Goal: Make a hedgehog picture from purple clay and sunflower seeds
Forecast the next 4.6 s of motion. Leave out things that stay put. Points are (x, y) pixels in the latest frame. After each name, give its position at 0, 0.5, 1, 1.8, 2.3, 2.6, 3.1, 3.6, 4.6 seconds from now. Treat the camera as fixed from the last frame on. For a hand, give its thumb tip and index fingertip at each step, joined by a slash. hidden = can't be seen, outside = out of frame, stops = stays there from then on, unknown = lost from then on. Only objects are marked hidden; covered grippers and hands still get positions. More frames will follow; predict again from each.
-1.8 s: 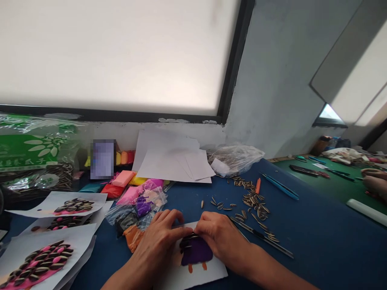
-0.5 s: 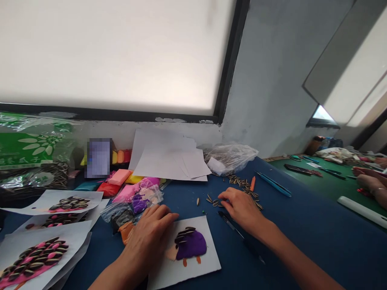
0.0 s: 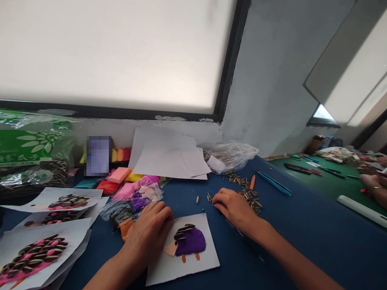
striped sunflower seed: (214, 203) (205, 208) (190, 231) (185, 231) (184, 232) (184, 231) (188, 230) (188, 230) hidden
striped sunflower seed: hidden hidden (212, 199) (212, 199) (212, 199) (212, 199) (212, 199) (213, 200) (196, 230)
left hand: (170, 216)/(170, 226) (170, 216)/(171, 226) (168, 218)/(180, 222) (171, 222)/(184, 230) (172, 222)/(185, 231) (172, 222)/(184, 231) (173, 222)/(183, 231) (173, 221)/(179, 233) (174, 222)/(180, 233)
right hand: (216, 203)/(213, 206) (210, 208)/(208, 214) (197, 229)/(190, 237) (195, 230)/(188, 238) (195, 231)/(188, 239) (195, 234)/(188, 239) (213, 205)/(208, 210) (216, 201)/(213, 201) (203, 230)/(199, 234)

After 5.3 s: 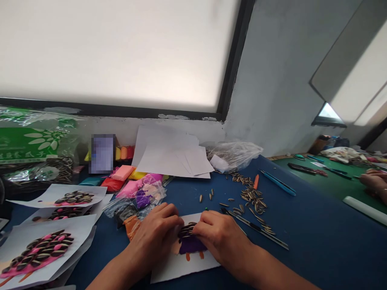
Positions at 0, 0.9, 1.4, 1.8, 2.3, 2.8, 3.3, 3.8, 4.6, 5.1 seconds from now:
striped sunflower seed: (224, 205) (224, 205) (224, 205) (224, 205) (220, 204) (219, 202) (214, 205) (204, 219) (213, 214) (218, 211)
right hand: (199, 232)/(196, 240) (199, 235)/(199, 247) (221, 202)/(216, 206) (229, 199)/(225, 203) (225, 202)/(223, 207) (221, 202)/(218, 206) (216, 204)/(215, 210) (210, 218)/(206, 223) (211, 199)/(208, 198) (215, 198)/(209, 200)

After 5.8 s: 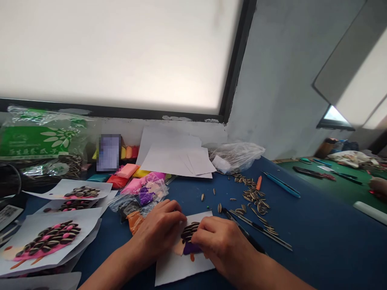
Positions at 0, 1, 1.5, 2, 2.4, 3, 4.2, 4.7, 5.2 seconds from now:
striped sunflower seed: (233, 199) (233, 199) (233, 199) (233, 199) (233, 199) (199, 239) (188, 243) stops
right hand: (196, 240)/(195, 250) (194, 239)/(192, 248) (194, 240)/(196, 247) (229, 199)/(225, 201) (236, 198)/(234, 202) (205, 237)/(202, 244) (197, 242)/(193, 252) (197, 242)/(192, 251) (200, 239)/(199, 248)

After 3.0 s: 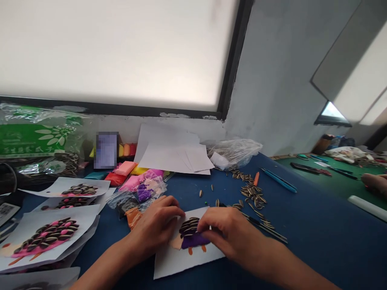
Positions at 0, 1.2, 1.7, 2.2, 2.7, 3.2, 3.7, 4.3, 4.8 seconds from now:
striped sunflower seed: (217, 203) (217, 203) (217, 203) (217, 203) (217, 203) (216, 202) (215, 200) (209, 203) (195, 240)
striped sunflower seed: (197, 233) (187, 237) (186, 236) (189, 236) (189, 236) (189, 236) (189, 236) (189, 236) hidden
right hand: (203, 232)/(200, 238) (195, 236)/(191, 246) (195, 237)/(190, 246) (199, 234)/(197, 243) (230, 196)/(227, 202) (217, 202)/(219, 206) (219, 200)/(214, 204) (217, 204)/(215, 209) (201, 237)/(196, 246)

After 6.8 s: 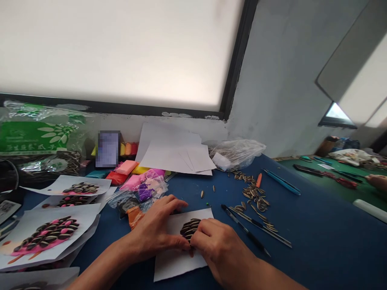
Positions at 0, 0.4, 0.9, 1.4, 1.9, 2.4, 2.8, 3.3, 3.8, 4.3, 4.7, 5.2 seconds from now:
striped sunflower seed: (213, 188) (213, 188) (213, 188) (213, 188) (213, 188) (213, 186) (211, 196) (207, 212) (204, 226) (203, 225) stops
left hand: (191, 247)/(188, 210) (191, 246)/(189, 208) (189, 243)/(189, 205) (184, 222)/(187, 203) (170, 223)/(188, 217) (169, 225)/(188, 220) (170, 224)/(189, 218) (169, 225)/(194, 220) (167, 226)/(196, 216) (167, 225)/(197, 219) (167, 226)/(196, 222) (167, 225)/(197, 222)
right hand: (199, 240)/(194, 252) (197, 243)/(192, 252) (198, 245)/(191, 253) (212, 218)/(210, 227) (226, 198)/(223, 201) (215, 187)/(211, 189) (217, 197)/(209, 199) (214, 212)/(204, 218) (211, 223)/(204, 230) (209, 225)/(203, 230) (207, 226)/(202, 231) (208, 225)/(207, 236)

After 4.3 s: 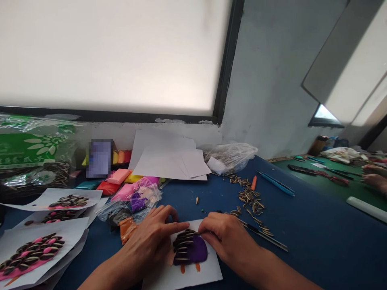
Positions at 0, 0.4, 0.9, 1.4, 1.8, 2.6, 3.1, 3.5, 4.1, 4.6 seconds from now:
striped sunflower seed: hidden hidden hidden hidden hidden hidden (233, 208) (224, 206) (216, 218) (218, 226)
right hand: (204, 233)/(198, 238) (202, 233)/(197, 240) (203, 233)/(202, 244) (204, 234)/(202, 244) (211, 224)/(204, 231) (238, 202)/(234, 207) (242, 209)/(237, 216) (230, 207)/(224, 212) (219, 219)/(213, 223) (230, 224)/(221, 228)

